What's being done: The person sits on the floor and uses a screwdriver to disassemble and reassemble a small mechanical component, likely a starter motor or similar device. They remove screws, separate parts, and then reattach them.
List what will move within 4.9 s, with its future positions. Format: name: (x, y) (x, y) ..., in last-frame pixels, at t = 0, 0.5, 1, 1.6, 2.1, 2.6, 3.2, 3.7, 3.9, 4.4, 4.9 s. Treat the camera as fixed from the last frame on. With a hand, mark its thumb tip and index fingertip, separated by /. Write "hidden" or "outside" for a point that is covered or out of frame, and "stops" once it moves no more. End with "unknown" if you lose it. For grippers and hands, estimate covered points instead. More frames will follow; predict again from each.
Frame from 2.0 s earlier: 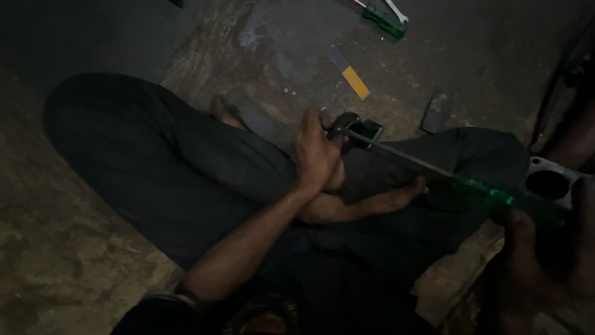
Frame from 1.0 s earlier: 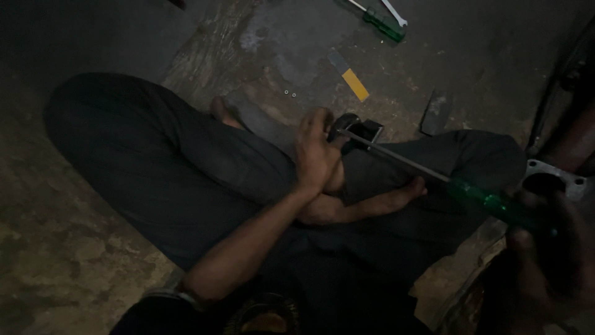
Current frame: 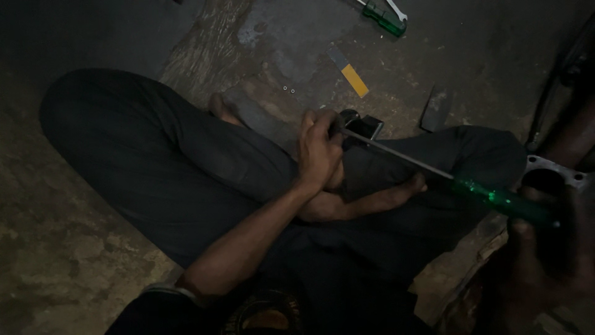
long green-handled screwdriver: (452, 178) (452, 177) (455, 174) (449, 175) (450, 174) (449, 177) (449, 176) (446, 177) (445, 170) (451, 67) (464, 72)
black snail horn: (352, 128) (352, 128) (352, 128) (353, 128) (354, 127) (352, 127) (352, 128) (351, 129) (353, 124) (351, 70) (353, 71)
left hand: (337, 135)/(337, 121) (343, 131)/(327, 122) (346, 134)/(326, 122) (343, 134)/(337, 114) (338, 136)/(342, 113) (341, 133)/(330, 114) (341, 133)/(328, 119) (339, 132)/(327, 115) (339, 135)/(329, 115) (339, 67)/(318, 46) (345, 73)/(323, 55)
right hand: (524, 214)/(558, 193) (519, 213)/(568, 194) (525, 211)/(570, 195) (517, 213)/(554, 193) (522, 214)/(554, 195) (520, 214)/(576, 199) (525, 214)/(573, 189) (520, 209)/(577, 194) (504, 202)/(575, 181) (526, 62)/outside (537, 78)/outside

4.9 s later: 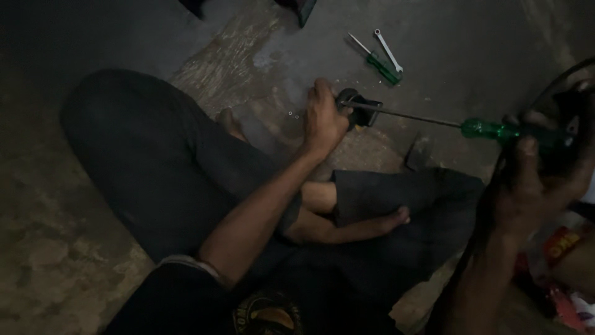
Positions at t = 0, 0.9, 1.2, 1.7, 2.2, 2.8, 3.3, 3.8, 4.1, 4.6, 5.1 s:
left hand: (347, 108)/(329, 90) (346, 111)/(331, 94) (346, 111)/(331, 96) (346, 111)/(332, 96) (348, 112)/(332, 97) (347, 112)/(333, 98) (347, 111)/(332, 92) (349, 116)/(332, 95) (353, 115)/(332, 98) (351, 116)/(330, 101) (352, 117)/(330, 102)
right hand: (516, 141)/(574, 112) (510, 149)/(534, 136) (510, 150)/(559, 126) (516, 145)/(577, 115) (521, 143)/(576, 122) (542, 139)/(581, 115) (527, 147)/(571, 115) (520, 141)/(563, 115) (525, 138)/(577, 111) (522, 140)/(581, 113) (517, 138)/(580, 121)

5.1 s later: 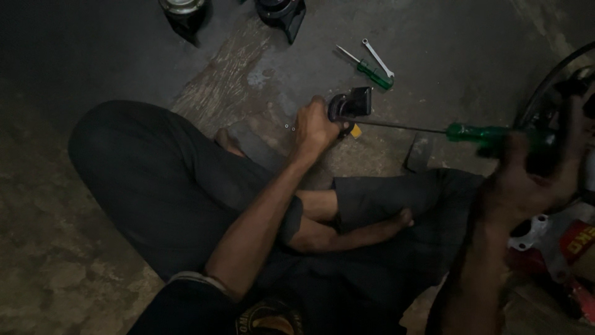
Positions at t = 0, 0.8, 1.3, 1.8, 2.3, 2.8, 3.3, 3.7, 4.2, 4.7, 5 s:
long green-handled screwdriver: (446, 131) (447, 126) (448, 123) (431, 145) (440, 143) (445, 147) (450, 142) (446, 141) (444, 144) (437, 147) (437, 152)
black snail horn: (347, 106) (347, 106) (347, 106) (347, 107) (349, 109) (351, 110) (353, 110) (352, 112) stops
left hand: (348, 125)/(325, 112) (347, 124)/(324, 113) (347, 124)/(324, 114) (338, 116)/(321, 96) (360, 107)/(342, 96) (359, 105)/(345, 98) (360, 108)/(345, 99) (359, 110)/(345, 101) (361, 112)/(345, 105) (360, 112)/(345, 102) (358, 112)/(345, 107)
right hand: (503, 134)/(562, 114) (505, 132)/(555, 103) (507, 127)/(554, 95) (474, 174)/(475, 147) (484, 167)/(479, 149) (488, 169)/(491, 159) (492, 141)/(497, 145) (480, 175)/(480, 130) (479, 156)/(506, 169) (491, 186)/(474, 138) (467, 163)/(475, 157)

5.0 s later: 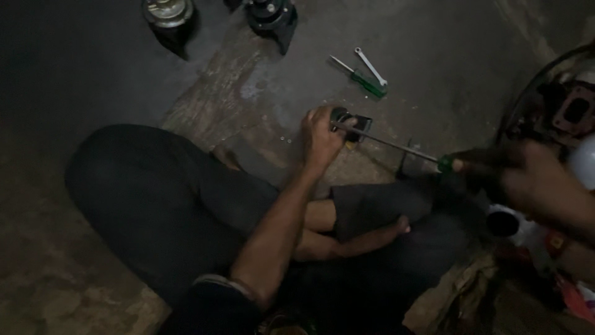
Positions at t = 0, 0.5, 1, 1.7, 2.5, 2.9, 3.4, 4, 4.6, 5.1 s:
long green-handled screwdriver: (432, 159) (430, 161) (431, 161) (432, 160) (427, 163) (432, 165) (428, 162) (427, 182) (397, 135) (397, 133)
black snail horn: (349, 125) (348, 126) (348, 125) (349, 124) (349, 125) (350, 124) (349, 130) (340, 152) stops
left hand: (354, 120)/(340, 115) (355, 120)/(341, 112) (354, 123)/(340, 115) (354, 123)/(340, 116) (354, 124)/(337, 116) (355, 125)/(340, 116) (350, 123)/(338, 108) (349, 140)/(339, 118) (305, 100)/(301, 97) (275, 138)/(279, 127)
right hand: (463, 171)/(468, 163) (486, 193)/(444, 155) (490, 197)/(449, 149) (456, 182)/(455, 156) (457, 183)/(469, 178) (459, 180)/(467, 171) (449, 173)/(458, 167) (451, 204)/(443, 197) (381, 186)/(385, 177) (371, 164)/(372, 160)

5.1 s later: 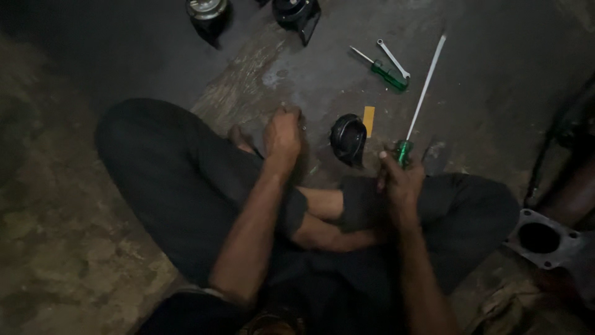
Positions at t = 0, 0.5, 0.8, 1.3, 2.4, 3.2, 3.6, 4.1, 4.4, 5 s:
long green-handled screwdriver: (413, 121) (394, 135) (415, 160) (409, 169) (408, 164) (410, 165) (408, 166) (426, 200) (428, 203) (441, 207)
black snail horn: (348, 139) (348, 139) (348, 139) (354, 141) (359, 144) stops
small metal nut: hidden hidden (333, 124) (337, 133) (341, 140) hidden hidden hidden hidden hidden
left hand: (292, 123)/(298, 114) (300, 121)/(301, 114) (332, 124)/(329, 114) (338, 134)/(335, 120) (340, 139)/(336, 124) (345, 139)/(345, 123) (368, 154)/(350, 127) (361, 143)/(352, 113) (364, 143)/(357, 118) (369, 140)/(361, 120)
right hand: (381, 152)/(384, 150) (389, 187)/(402, 169) (414, 215)/(427, 197) (405, 219)/(417, 201) (405, 216)/(416, 199) (406, 215)/(416, 200) (407, 217)/(419, 201) (443, 242)/(450, 207) (449, 243)/(455, 209) (465, 254)/(467, 218)

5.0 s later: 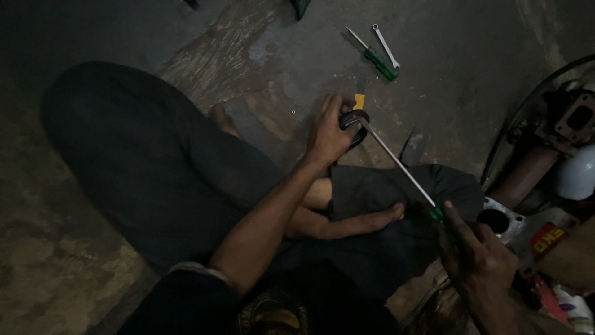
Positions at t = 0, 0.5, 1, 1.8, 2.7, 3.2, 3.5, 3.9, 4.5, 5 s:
long green-handled screwdriver: (423, 193) (422, 188) (428, 190) (433, 184) (430, 184) (434, 184) (437, 184) (434, 186) (430, 185) (436, 91)
left hand: (356, 126)/(350, 105) (358, 124)/(359, 109) (360, 126)/(362, 110) (361, 124)/(361, 109) (359, 124)/(357, 104) (359, 125)/(360, 108) (360, 126)/(360, 110) (359, 126)/(361, 108) (363, 129)/(345, 96) (366, 128)/(357, 98)
right hand: (441, 235)/(447, 203) (447, 235)/(447, 200) (454, 225)/(459, 212) (473, 227)/(485, 207) (472, 216)/(461, 207) (480, 209)/(472, 232) (469, 221)/(485, 209) (468, 219)/(482, 202) (453, 215)/(460, 213) (438, 117)/(442, 114)

